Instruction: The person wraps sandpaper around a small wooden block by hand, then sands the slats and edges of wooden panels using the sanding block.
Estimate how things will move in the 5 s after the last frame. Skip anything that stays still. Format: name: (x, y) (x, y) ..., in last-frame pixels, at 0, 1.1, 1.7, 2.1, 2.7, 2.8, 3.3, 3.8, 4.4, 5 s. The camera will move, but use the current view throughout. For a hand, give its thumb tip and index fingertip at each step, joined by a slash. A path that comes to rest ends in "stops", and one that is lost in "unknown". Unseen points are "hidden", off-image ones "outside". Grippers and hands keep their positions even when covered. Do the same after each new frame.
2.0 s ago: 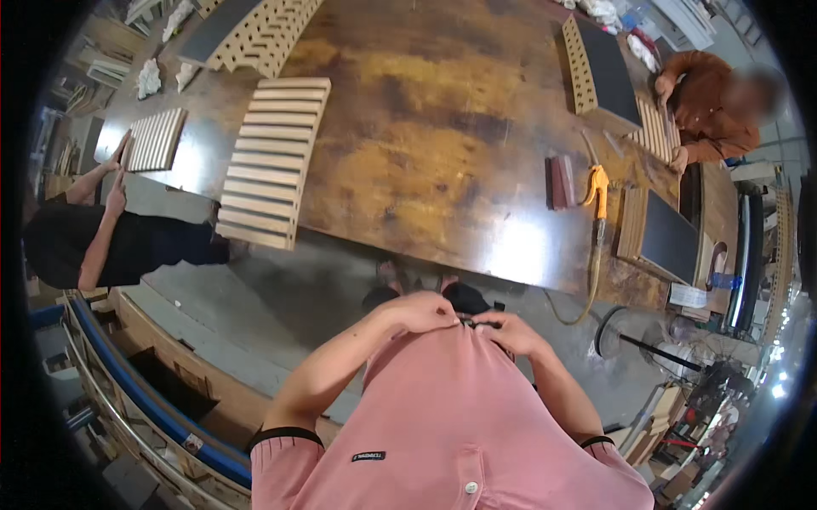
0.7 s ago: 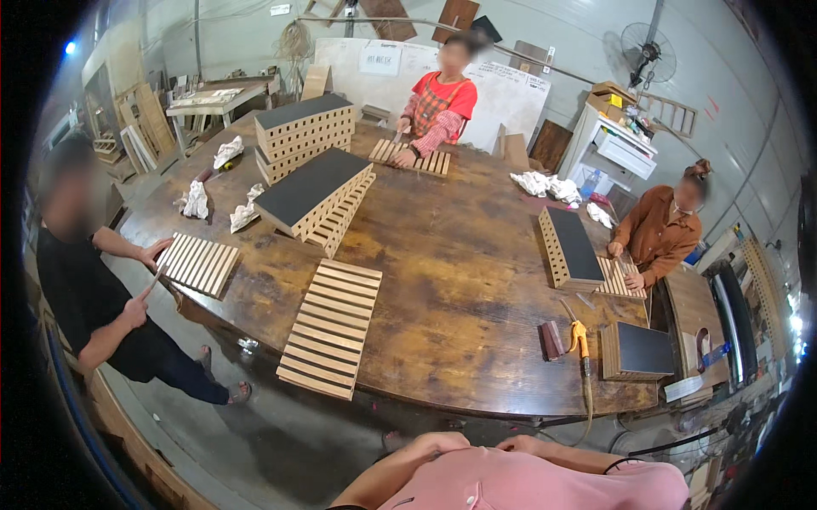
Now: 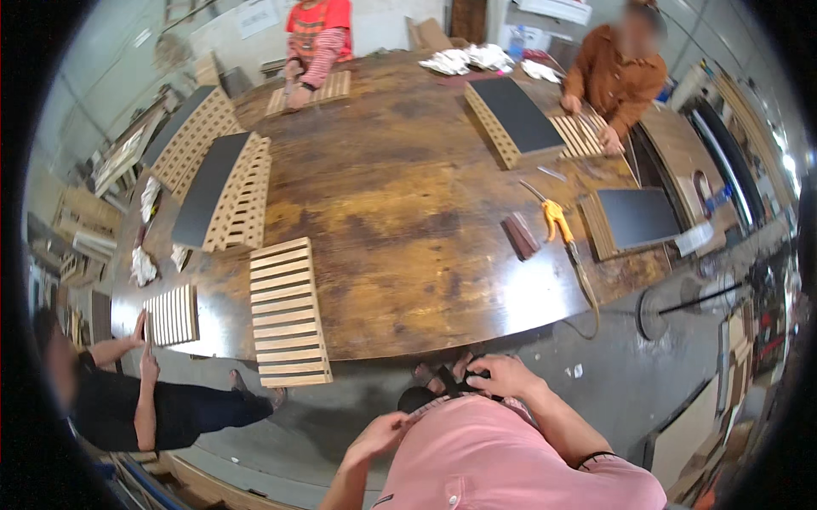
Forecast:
maroon sandpaper sheet: (521, 235) (521, 235) (521, 235) (521, 235) (506, 264) (511, 265) (529, 256) (511, 263) (511, 270) (570, 261)
left hand: (413, 427)/(413, 424) (425, 403)/(418, 404) (475, 368)/(476, 368) (441, 332)/(441, 331) (506, 271)/(502, 261) (514, 268)/(508, 258) (535, 262)/(531, 243) (509, 255)/(510, 253) (503, 271)/(507, 257) (515, 280)/(517, 271)
right hand: (470, 382)/(472, 369) (521, 308)/(518, 295) (529, 285)/(525, 275) (528, 259)/(526, 249) (525, 266)/(515, 247) (529, 272)/(520, 251) (545, 264)/(541, 247) (527, 268)/(529, 254) (525, 270)/(527, 256) (581, 272)/(585, 261)

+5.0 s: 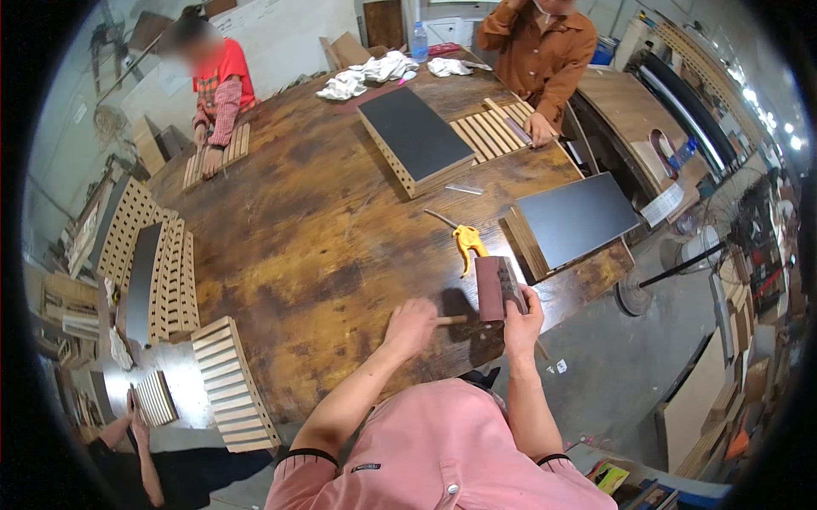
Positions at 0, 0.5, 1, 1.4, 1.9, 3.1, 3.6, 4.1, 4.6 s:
maroon sandpaper sheet: (498, 287) (454, 284) (434, 315) (451, 316) (463, 337) (451, 349) (454, 350) (460, 350) (463, 344)
small wooden block: (447, 320) (438, 295) (397, 308) (422, 305) (459, 300) (447, 296) (445, 296) (445, 300) (452, 291)
left hand: (435, 321)/(435, 311) (443, 305)/(418, 279) (418, 302)/(425, 299) (442, 315)/(439, 304) (451, 309)/(448, 293) (436, 308)/(436, 287) (430, 304)/(433, 297) (434, 310)/(444, 291) (428, 306)/(443, 287)
right hand: (510, 299)/(514, 286) (474, 302)/(467, 288) (464, 314)/(476, 275) (456, 293)/(461, 287) (469, 290)/(468, 288) (460, 300)/(450, 297) (464, 301)/(460, 279) (471, 300)/(466, 285) (466, 289)/(461, 276)

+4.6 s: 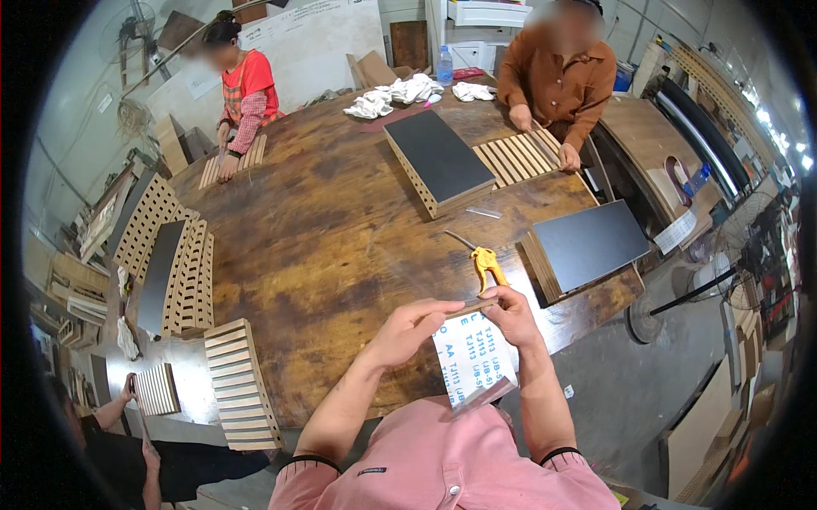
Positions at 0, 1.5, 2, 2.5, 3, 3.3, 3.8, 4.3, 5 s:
maroon sandpaper sheet: (474, 361) (487, 334) (484, 332) (474, 332) (436, 352) (397, 377) (355, 382) (333, 394) (294, 348)
slatted wooden panel: (241, 386) (241, 386) (241, 386) (241, 386) (241, 386) (241, 386) (241, 386) (193, 391) (265, 328)
left hand: (444, 321)/(460, 304) (460, 336)/(465, 320) (451, 337)/(457, 309) (449, 337)/(456, 321) (406, 360)/(411, 344) (375, 379)/(372, 362) (328, 387)/(318, 367) (276, 399)/(256, 386) (269, 339)/(263, 334)
right hand: (480, 309)/(476, 295) (497, 324)/(491, 314) (492, 323)/(490, 318) (487, 320)/(490, 306) (444, 344)/(443, 336) (414, 368)/(402, 360) (361, 366)/(362, 352) (328, 379)/(325, 369) (302, 340)/(297, 329)

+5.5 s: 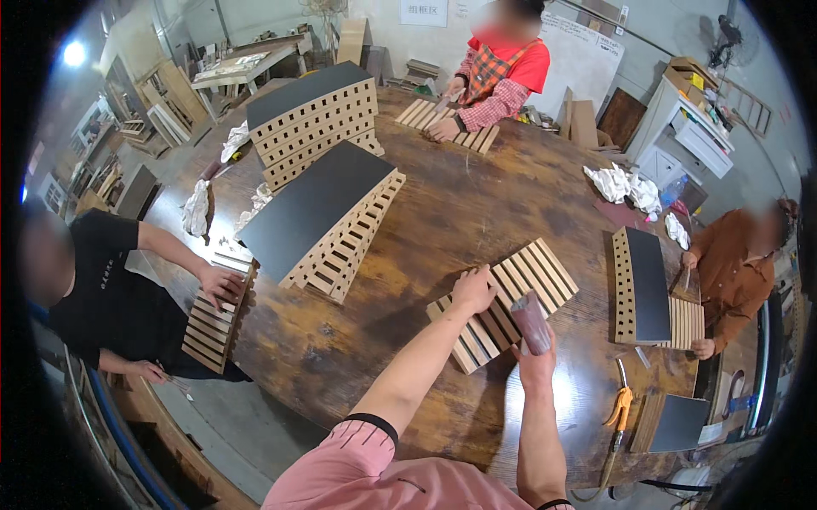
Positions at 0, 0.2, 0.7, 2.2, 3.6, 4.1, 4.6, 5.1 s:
maroon sandpaper sheet: (531, 324) (503, 378) (468, 422) (467, 421) (478, 429) (488, 426) (475, 435) (471, 438)
left hand: (497, 287)/(486, 264) (498, 312)/(497, 292) (471, 404)/(478, 382) (466, 403)/(459, 396) (450, 428)/(475, 405) (457, 432)/(480, 412) (451, 439)/(480, 415) (462, 427)/(469, 411)
right hand: (525, 341)/(540, 322) (521, 377)/(523, 364) (485, 398)/(485, 382) (486, 401)/(486, 389) (493, 418)/(492, 403) (503, 415)/(502, 405) (495, 429)/(497, 411) (493, 425)/(488, 419)

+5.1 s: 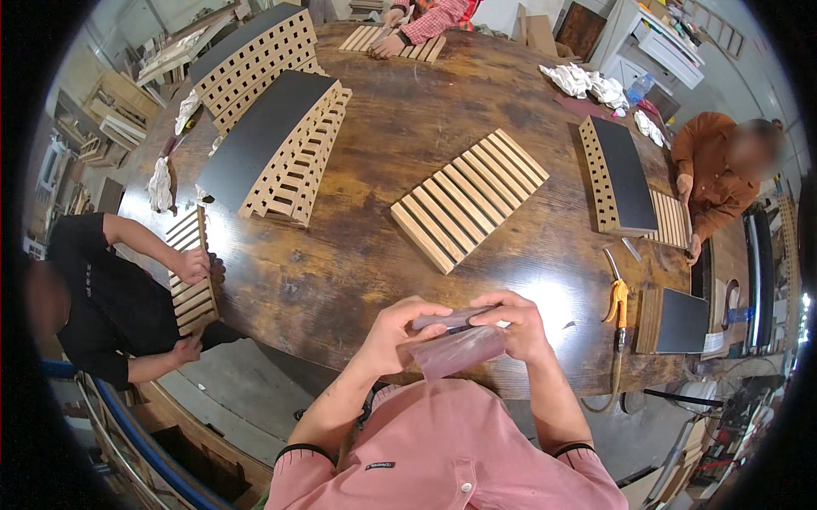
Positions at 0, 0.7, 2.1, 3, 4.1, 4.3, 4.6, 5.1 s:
maroon sandpaper sheet: (457, 343) (453, 344) (453, 343) (459, 352) (456, 351) (458, 345) (452, 336) (445, 317)
left hand: (445, 331)/(448, 311) (441, 338)/(451, 312) (440, 337)/(437, 317) (443, 339)/(437, 318) (441, 349)/(440, 321) (438, 343)/(435, 317) (436, 342)/(431, 325) (430, 327)/(422, 314)
right hand: (479, 326)/(472, 318) (474, 324)/(471, 311) (475, 330)/(465, 322) (472, 321)/(462, 303) (474, 339)/(466, 329) (473, 329)/(470, 299) (462, 318)/(459, 296) (448, 313)/(443, 308)

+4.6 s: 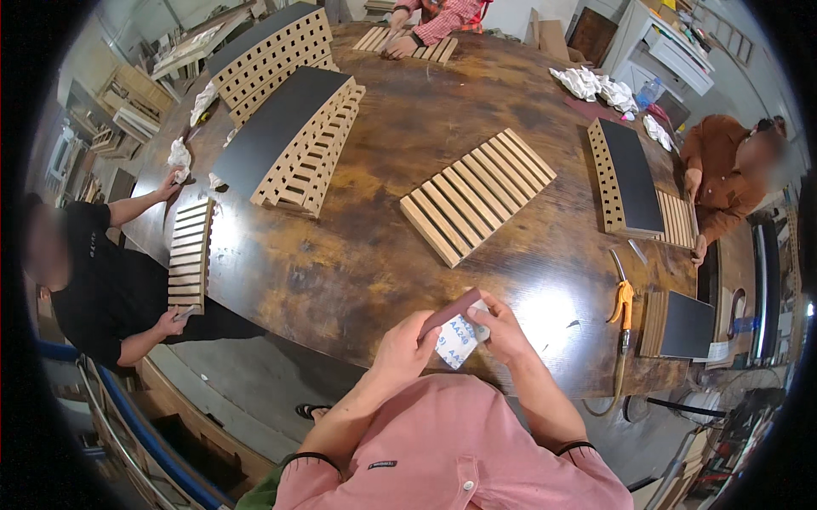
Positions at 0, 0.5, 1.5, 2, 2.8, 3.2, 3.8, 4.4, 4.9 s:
maroon sandpaper sheet: (456, 328) (450, 309) (464, 286) (467, 285) (449, 319) (468, 340) (519, 349) (525, 347) (505, 337)
left hand: (439, 332)/(435, 315) (434, 317)/(427, 305) (450, 311)/(447, 284) (457, 324)/(466, 300) (446, 320)/(441, 306) (468, 334)/(464, 327) (508, 338)/(506, 332) (350, 405)/(350, 405) (361, 415)/(365, 411)
right hand: (467, 311)/(464, 289) (453, 305)/(448, 301) (469, 281)/(455, 285) (473, 286)/(459, 290) (459, 332)/(458, 314) (469, 353)/(475, 339) (519, 356)/(518, 348) (527, 348)/(527, 342) (505, 331)/(501, 332)

